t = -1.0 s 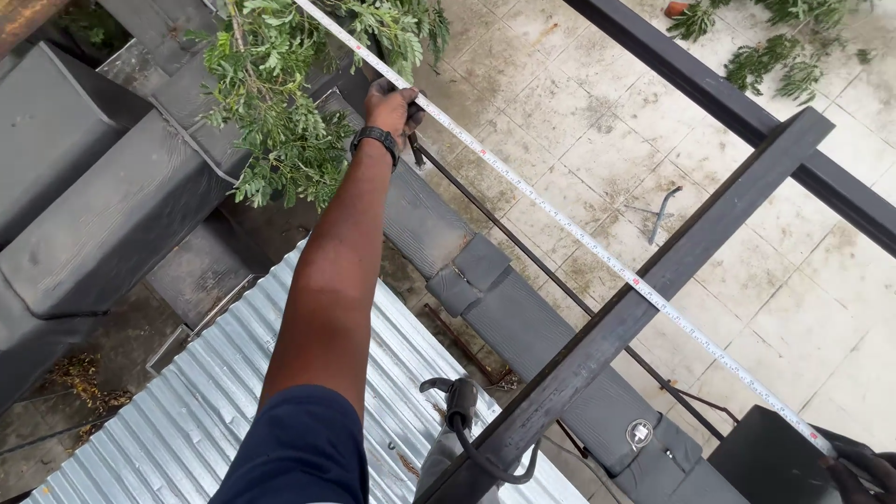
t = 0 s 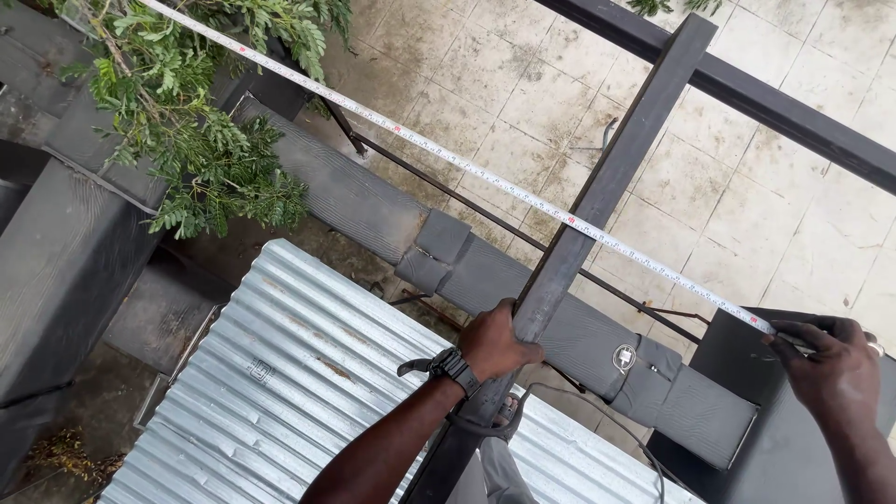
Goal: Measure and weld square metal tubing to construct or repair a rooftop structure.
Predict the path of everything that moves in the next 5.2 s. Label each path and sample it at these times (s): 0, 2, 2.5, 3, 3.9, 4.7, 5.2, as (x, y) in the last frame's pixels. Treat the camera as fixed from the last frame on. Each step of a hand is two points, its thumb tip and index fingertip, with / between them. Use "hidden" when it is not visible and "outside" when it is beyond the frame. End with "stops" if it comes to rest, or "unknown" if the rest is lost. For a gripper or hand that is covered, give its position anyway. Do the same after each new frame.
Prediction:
tape measure: (787, 337) (593, 264) (565, 298) (543, 278) (486, 165) (474, 138) (491, 152)
dark square metal tube: (560, 266) (495, 259) stops
left hand: (538, 356)/(517, 319) (364, 117)/(369, 109) (294, 122)/(309, 111) (397, 143)/(405, 132) (472, 165)/(456, 147) (505, 154)/(496, 144) (525, 172)/(514, 157)

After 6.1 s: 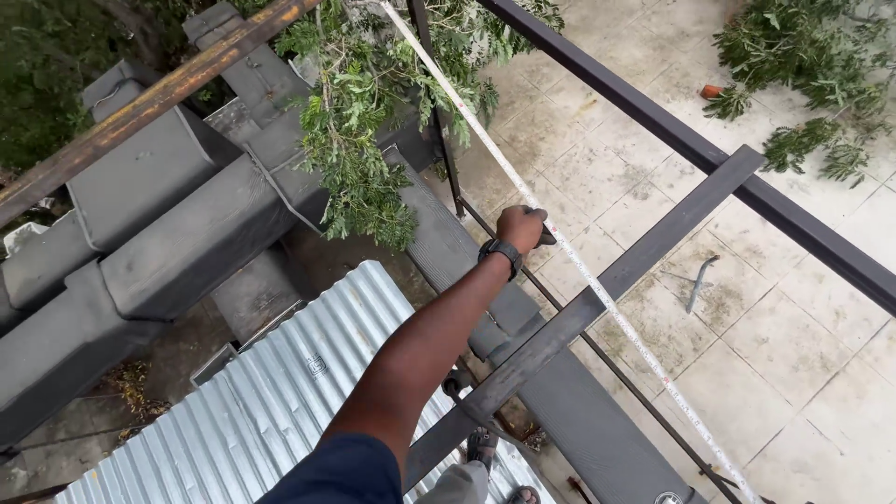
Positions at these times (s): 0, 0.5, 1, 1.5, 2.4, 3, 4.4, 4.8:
tape measure: (602, 294) (792, 443) (758, 416) (754, 403) (703, 402) (646, 373) outside outside
black welding electrode holder with rod: (454, 381) (454, 381) (454, 381) (454, 381) (454, 381) (454, 381) (467, 375) (507, 294)
dark square metal tube: (574, 316) (574, 316) (574, 316) (574, 316) (629, 297) (620, 298) (524, 371) (524, 371)
left hand: (545, 211)/(546, 223) (494, 157)/(493, 154) (473, 146)/(470, 141) (471, 146)/(468, 141) (614, 311)/(609, 312) (646, 332)/(632, 331) outside outside

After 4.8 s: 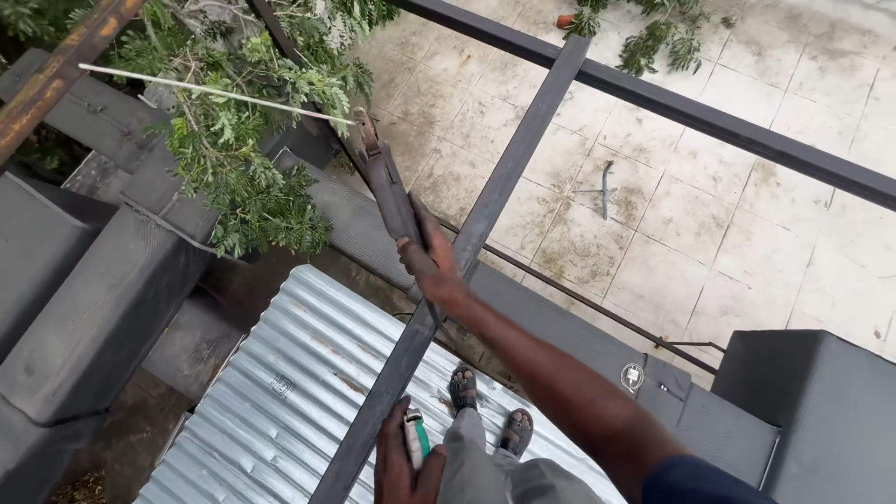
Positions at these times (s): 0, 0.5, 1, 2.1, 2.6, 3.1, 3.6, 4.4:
tape measure: (416, 437) (444, 295) (468, 177) (456, 189) (469, 184) stops
black welding electrode holder with rod: (391, 196) (707, 188) (682, 152) (661, 181) (662, 172) (662, 158) (656, 165) (665, 162)
dark square metal tube: (455, 266) (485, 198) (487, 197) stops
left hand: (438, 446)/(405, 401) (511, 208)/(477, 197) (513, 197)/(480, 190) (511, 204)/(476, 194) stops
right hand: (407, 245)/(415, 195) (695, 205)/(740, 180) (623, 182)/(709, 151) (628, 192)/(681, 177) (604, 206)/(691, 169) (601, 192)/(687, 155) (596, 198)/(678, 164) (607, 199)/(687, 158)

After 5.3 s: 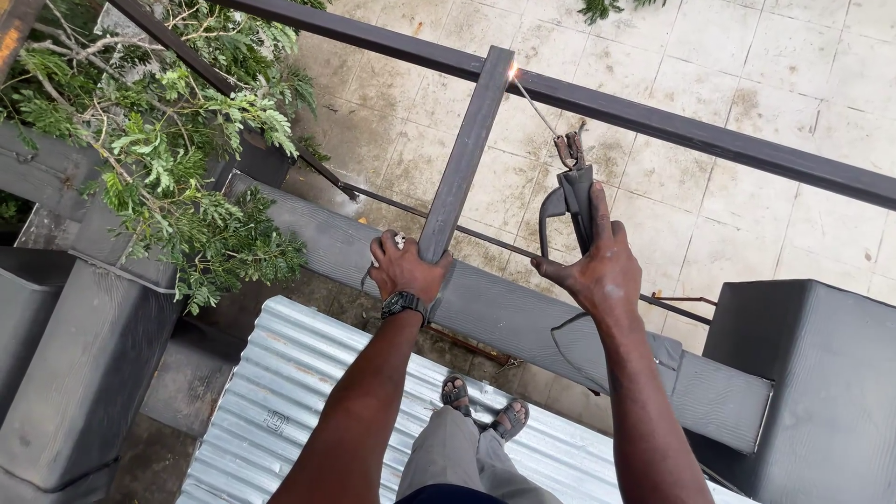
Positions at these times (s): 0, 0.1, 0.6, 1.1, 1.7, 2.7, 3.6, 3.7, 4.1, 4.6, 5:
black welding electrode holder with rod: (577, 200) (578, 200) (583, 202) (554, 208) (546, 205) (569, 200) (545, 201) (544, 200) (555, 190) (586, 192) (569, 193)
right hand: (533, 268)/(602, 183) (535, 269)/(604, 182) (526, 258)/(613, 191) (513, 273)/(578, 195) (522, 280)/(562, 192) (528, 266)/(593, 185) (526, 275)/(561, 187) (528, 274)/(559, 185) (532, 271)/(572, 175) (535, 256)/(612, 176) (527, 261)/(594, 178)

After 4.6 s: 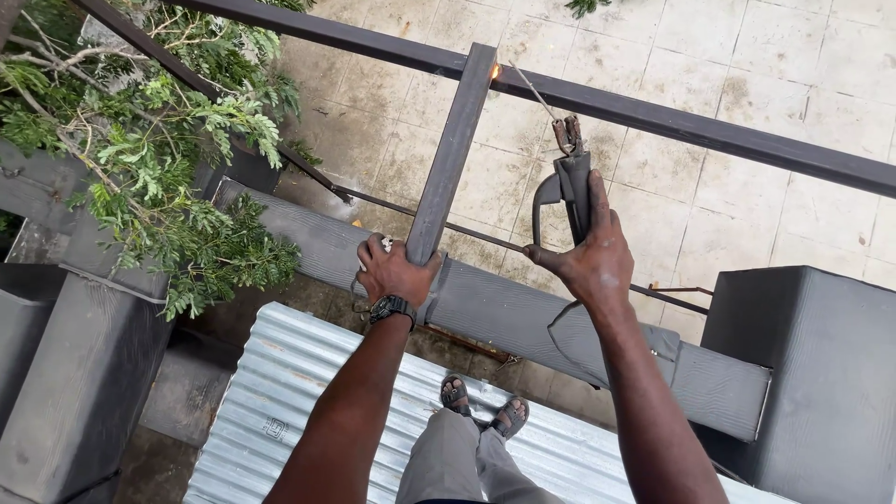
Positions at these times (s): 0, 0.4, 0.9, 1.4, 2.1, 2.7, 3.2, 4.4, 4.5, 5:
black welding electrode holder with rod: (573, 189) (555, 191) (581, 189) (569, 194) (560, 189) (490, 202) (319, 166) (341, 155) stops
right hand: (524, 256)/(598, 172) (516, 261)/(580, 175) (528, 247)/(609, 175) (518, 255)/(595, 179) (514, 253)/(588, 172) (464, 235)/(484, 197) (299, 175)/(330, 166) (320, 161)/(346, 155) stops

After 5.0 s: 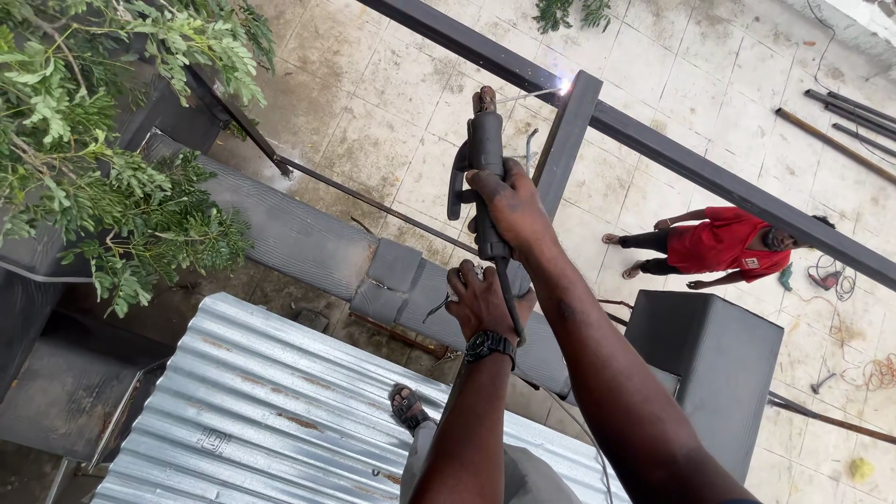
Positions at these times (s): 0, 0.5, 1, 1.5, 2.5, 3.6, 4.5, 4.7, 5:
black welding electrode holder with rod: (486, 171) (484, 172) (474, 161) (467, 169) stops
left hand: (528, 293)/(490, 281) (533, 291)/(491, 279) (531, 287)/(489, 271) (518, 287)/(485, 269) (507, 291)/(490, 278) (507, 293)/(488, 274) (516, 293)/(485, 265) stops
right hand: (473, 175)/(483, 170) (470, 175)/(480, 170) (462, 179)/(471, 161) (453, 182)/(467, 173) (453, 176)/(467, 172) stops

